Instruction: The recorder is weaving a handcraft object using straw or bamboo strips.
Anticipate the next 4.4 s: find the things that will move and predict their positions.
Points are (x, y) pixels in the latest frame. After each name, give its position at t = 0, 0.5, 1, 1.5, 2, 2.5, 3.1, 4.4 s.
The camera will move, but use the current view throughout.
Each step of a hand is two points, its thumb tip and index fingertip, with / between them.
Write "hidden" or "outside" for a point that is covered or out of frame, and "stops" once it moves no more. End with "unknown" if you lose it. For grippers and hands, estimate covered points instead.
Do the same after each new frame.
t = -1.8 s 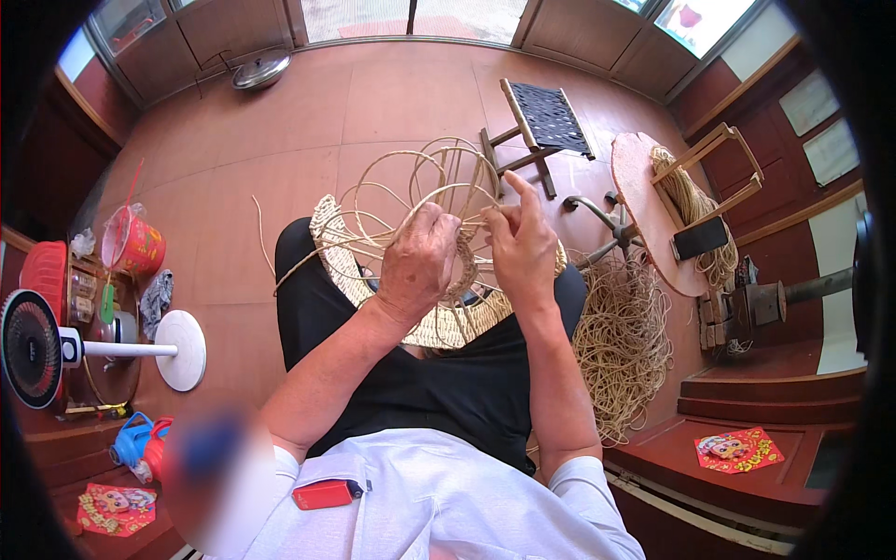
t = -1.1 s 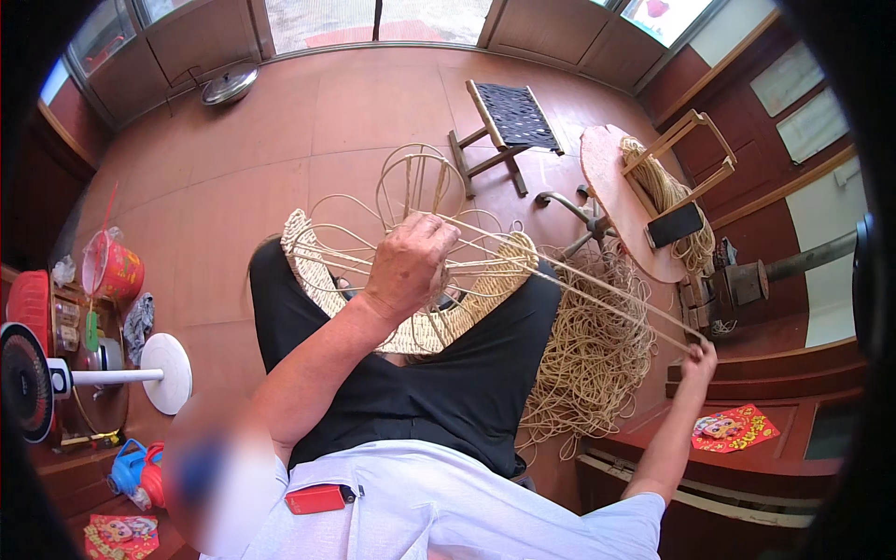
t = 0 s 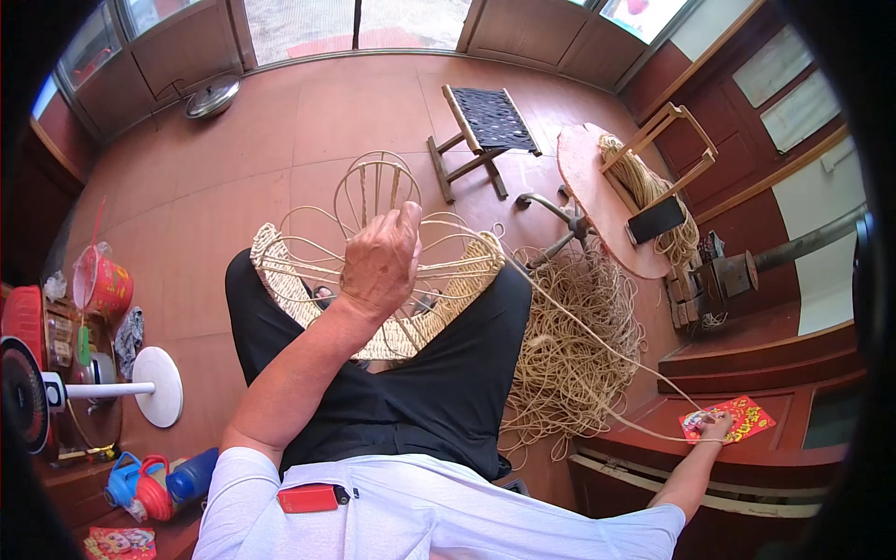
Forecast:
long straw weaving strand: (602, 343) (490, 249) (347, 255) (254, 290) (222, 323) (223, 363) (360, 314) (382, 233)
left hand: (413, 233)/(412, 225) (421, 232)/(424, 214) (326, 252)/(324, 243) (110, 322)/(122, 326) (72, 408)/(82, 414) (94, 446)/(101, 456) (301, 360)/(306, 350) (324, 230)/(321, 220)
right hand: (727, 403)/(719, 411) (603, 342)/(615, 326) (401, 263)/(407, 242) (390, 252)/(405, 243) (385, 253)/(396, 243) (398, 248)/(409, 244) (417, 234)/(427, 234) (397, 266)/(397, 240)

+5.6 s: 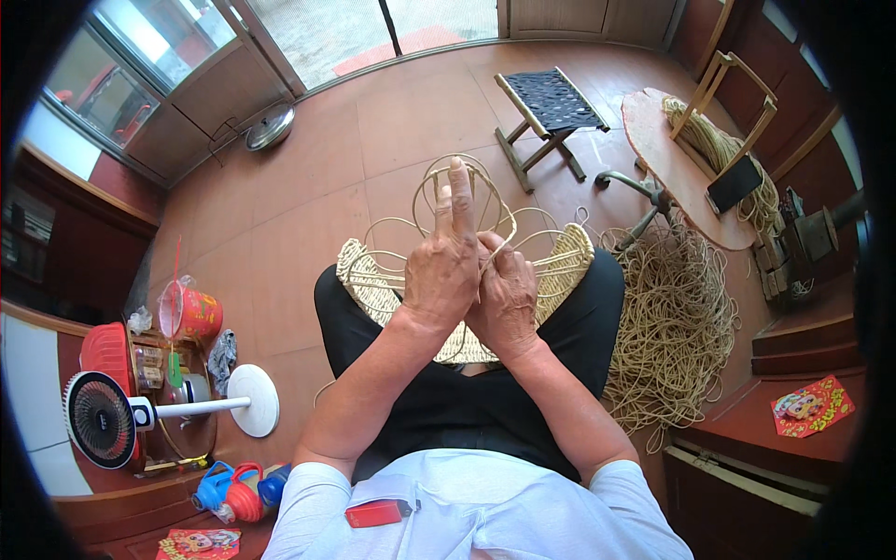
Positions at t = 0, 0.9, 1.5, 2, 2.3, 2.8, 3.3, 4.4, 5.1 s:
long straw weaving strand: (510, 232) (486, 219) (487, 219) (381, 236) (305, 273) (297, 311) (424, 234) (366, 202) (320, 320)
left hand: (469, 234)/(449, 164) (404, 235)/(402, 220) (421, 216)/(404, 188) (294, 255)/(289, 224) (189, 314)/(183, 307) (171, 354)/(162, 345) (407, 240)/(409, 217) (427, 220)/(399, 186) (210, 362)/(221, 358)
right hand: (468, 275)/(470, 234) (460, 275)/(445, 247) (450, 271)/(445, 243) (443, 259)/(428, 241) (423, 255)/(419, 250) (423, 254)/(424, 249) (441, 248)/(441, 243) (438, 252)/(440, 240) (428, 242)/(439, 248)

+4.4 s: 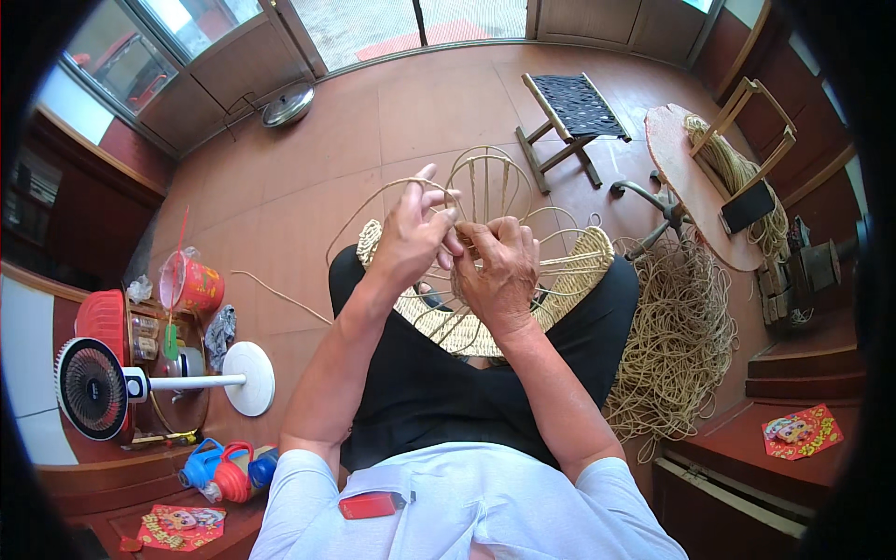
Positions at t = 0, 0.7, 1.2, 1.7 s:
long straw weaving strand: (392, 185) (331, 301) (356, 338) (402, 271)
left hand: (453, 208)/(425, 173) (210, 336)/(221, 333) (209, 380)/(206, 378) (467, 247)/(464, 230)
right hand: (460, 242)/(463, 230) (451, 231)/(462, 238) (458, 229)/(469, 234) (491, 213)/(501, 219)

